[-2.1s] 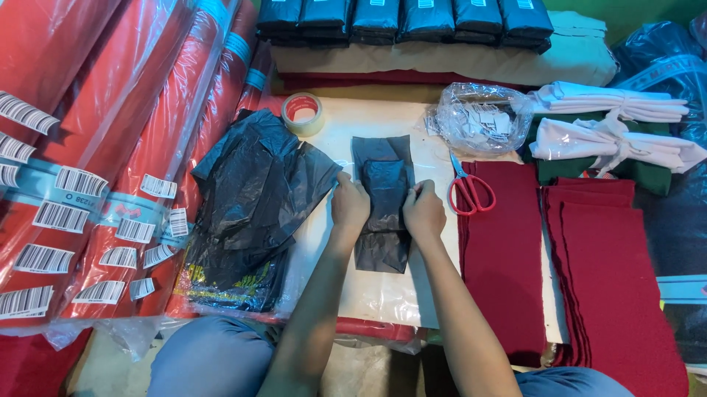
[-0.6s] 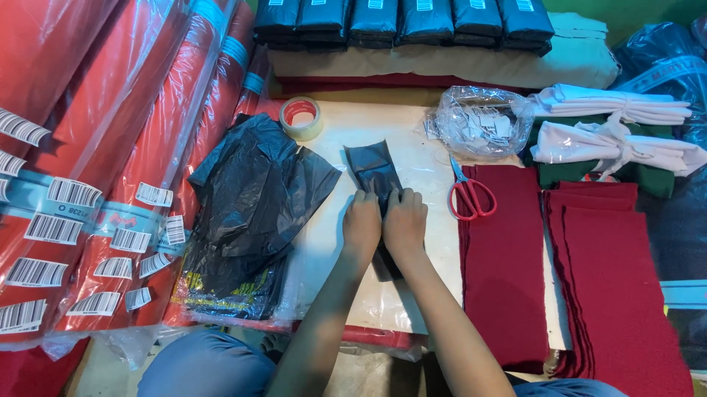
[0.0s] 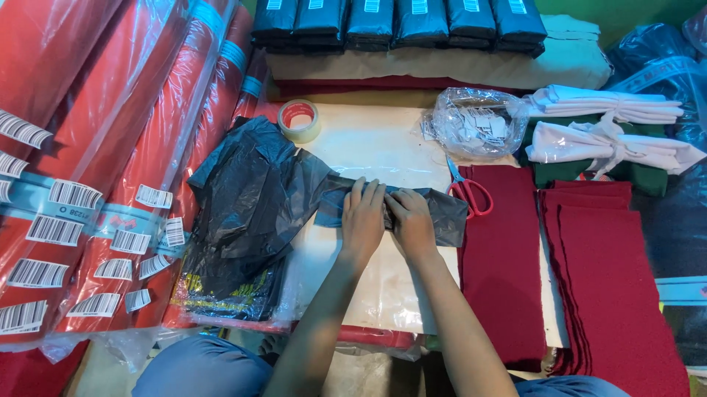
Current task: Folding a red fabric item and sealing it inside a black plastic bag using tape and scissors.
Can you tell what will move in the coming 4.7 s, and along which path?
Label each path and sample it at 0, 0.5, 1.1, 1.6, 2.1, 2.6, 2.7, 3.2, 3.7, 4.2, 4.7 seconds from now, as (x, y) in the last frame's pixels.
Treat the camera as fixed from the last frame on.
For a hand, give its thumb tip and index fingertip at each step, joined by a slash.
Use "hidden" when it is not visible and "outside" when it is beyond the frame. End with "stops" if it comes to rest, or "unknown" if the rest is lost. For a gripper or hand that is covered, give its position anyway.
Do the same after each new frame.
left hand: (382, 202)/(383, 187) (381, 196)/(384, 183) (380, 187)/(383, 185) (390, 197)/(391, 187) (394, 231)/(402, 187) (392, 226)/(395, 176) (392, 227)/(396, 175) (395, 227)/(395, 172) (403, 205)/(394, 173) (403, 212)/(402, 190) (402, 211)/(401, 195)
right hand: (392, 207)/(384, 196) (394, 210)/(391, 203) (379, 206)/(385, 191) (404, 226)/(397, 201) (408, 232)/(401, 194) (416, 206)/(422, 203) (411, 209)/(416, 204) (415, 188)/(411, 197) (420, 189)/(420, 181) (414, 194)/(414, 213) (414, 197)/(417, 210)

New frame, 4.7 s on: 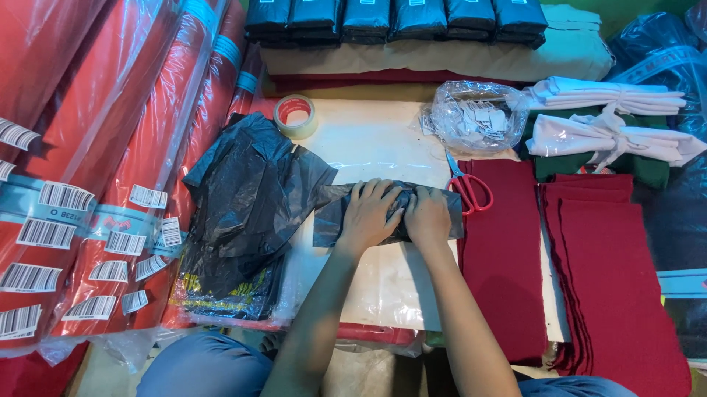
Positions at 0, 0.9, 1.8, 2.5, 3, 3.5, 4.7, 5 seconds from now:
left hand: (401, 208)/(400, 191) (410, 213)/(397, 184) (408, 231)/(401, 185) (408, 231)/(402, 190) (400, 231)/(398, 190) (382, 237)/(371, 189) (376, 228)/(377, 189) (378, 224)/(375, 190)
right hand: (413, 193)/(417, 206) (406, 202)/(402, 195) (408, 203)/(411, 201) (406, 204)/(415, 195) (403, 213)/(399, 190) (411, 200)/(404, 182) (406, 228)/(384, 188) (406, 224)/(385, 187)

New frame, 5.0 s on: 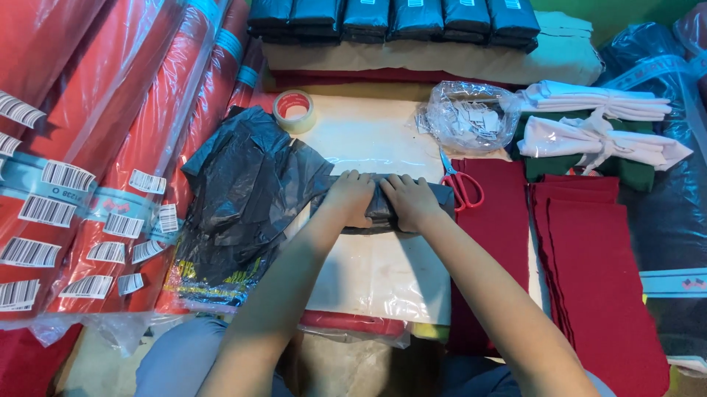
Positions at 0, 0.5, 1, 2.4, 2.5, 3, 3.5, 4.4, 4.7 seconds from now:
roll of clear tape: (294, 110) (294, 110) (294, 110) (294, 110) (294, 110) (294, 108) (307, 95) (394, 171) (390, 172)
left hand: (373, 219)/(371, 186) (365, 222)/(373, 183) (356, 222)/(369, 176) (339, 201)/(344, 186) (335, 169)/(333, 162) (328, 143)/(313, 134) (346, 137)/(330, 123) (397, 187)/(394, 163) (388, 162)/(390, 168)
right hand: (401, 219)/(381, 183) (390, 232)/(385, 185) (401, 226)/(390, 183) (404, 228)/(386, 186) (403, 228)/(386, 186) (405, 228)/(385, 186) (382, 241)/(385, 183) (406, 161)/(395, 168) (394, 172)/(389, 169)

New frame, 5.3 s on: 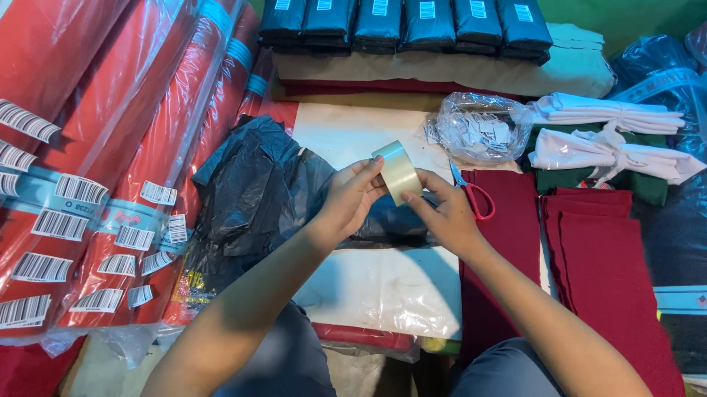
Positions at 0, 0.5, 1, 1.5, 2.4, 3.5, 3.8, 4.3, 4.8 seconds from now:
roll of clear tape: (398, 173) (407, 175) (413, 178) (414, 179) (397, 173) (418, 173) stops
left hand: (380, 158)/(390, 163) (402, 172)/(405, 170) (401, 170)/(407, 173) (405, 174)/(408, 176) (386, 180)/(397, 158) (419, 192)/(416, 162) (413, 187)/(411, 157) stops
right hand: (404, 193)/(402, 175) (416, 179)/(407, 174) (422, 188)/(411, 174) (427, 194)/(413, 181) (405, 191)/(395, 170) (440, 188)/(421, 171) stops

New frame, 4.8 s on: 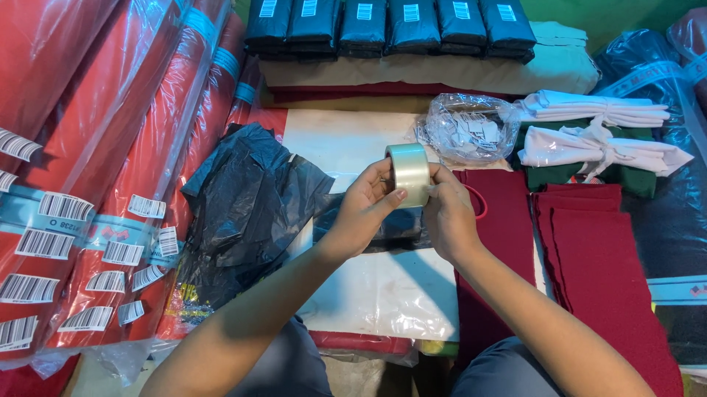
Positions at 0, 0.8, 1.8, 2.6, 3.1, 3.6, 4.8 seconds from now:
roll of clear tape: (408, 175) (407, 178) (392, 178) (391, 179) (401, 175) (375, 183) (381, 194)
left hand: (403, 193)/(400, 162) (406, 194)/(401, 164) (375, 186)/(385, 159) (373, 188)/(385, 160) (361, 172)/(371, 154) (384, 202)/(385, 160) (395, 211)/(388, 160)
right hand: (429, 190)/(410, 173) (426, 194)/(410, 173) (404, 198)/(392, 164) (406, 197)/(393, 164) (425, 191)/(404, 158) (424, 181)/(413, 173) (407, 196)/(406, 202)

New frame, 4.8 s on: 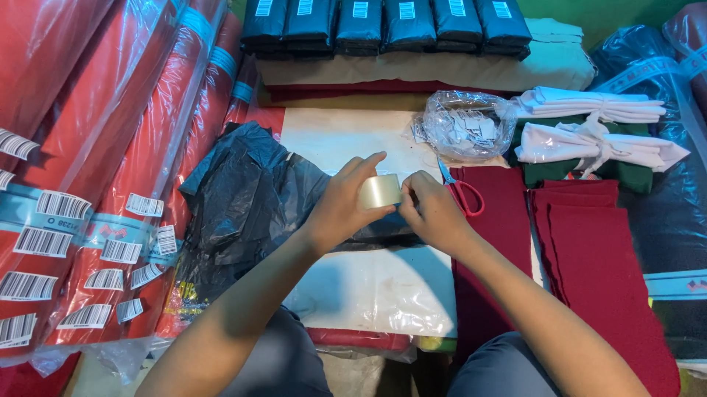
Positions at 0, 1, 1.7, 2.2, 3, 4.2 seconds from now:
roll of clear tape: (378, 191) (374, 194) (376, 196) (368, 191) (377, 213) (373, 211)
red-handled scissors: (460, 190) (460, 190) (460, 190) (460, 190) (460, 190) (444, 180)
left hand: (392, 207)/(385, 156) (386, 211)/(384, 159) (385, 202)/(381, 162) (376, 194)/(372, 159) (377, 219)/(383, 176) (383, 197)/(386, 191)
right hand: (404, 192)/(403, 198) (397, 197)/(393, 195) (408, 192)/(401, 201) (407, 186)/(400, 190) (411, 184)/(402, 188) (444, 180)/(441, 177)

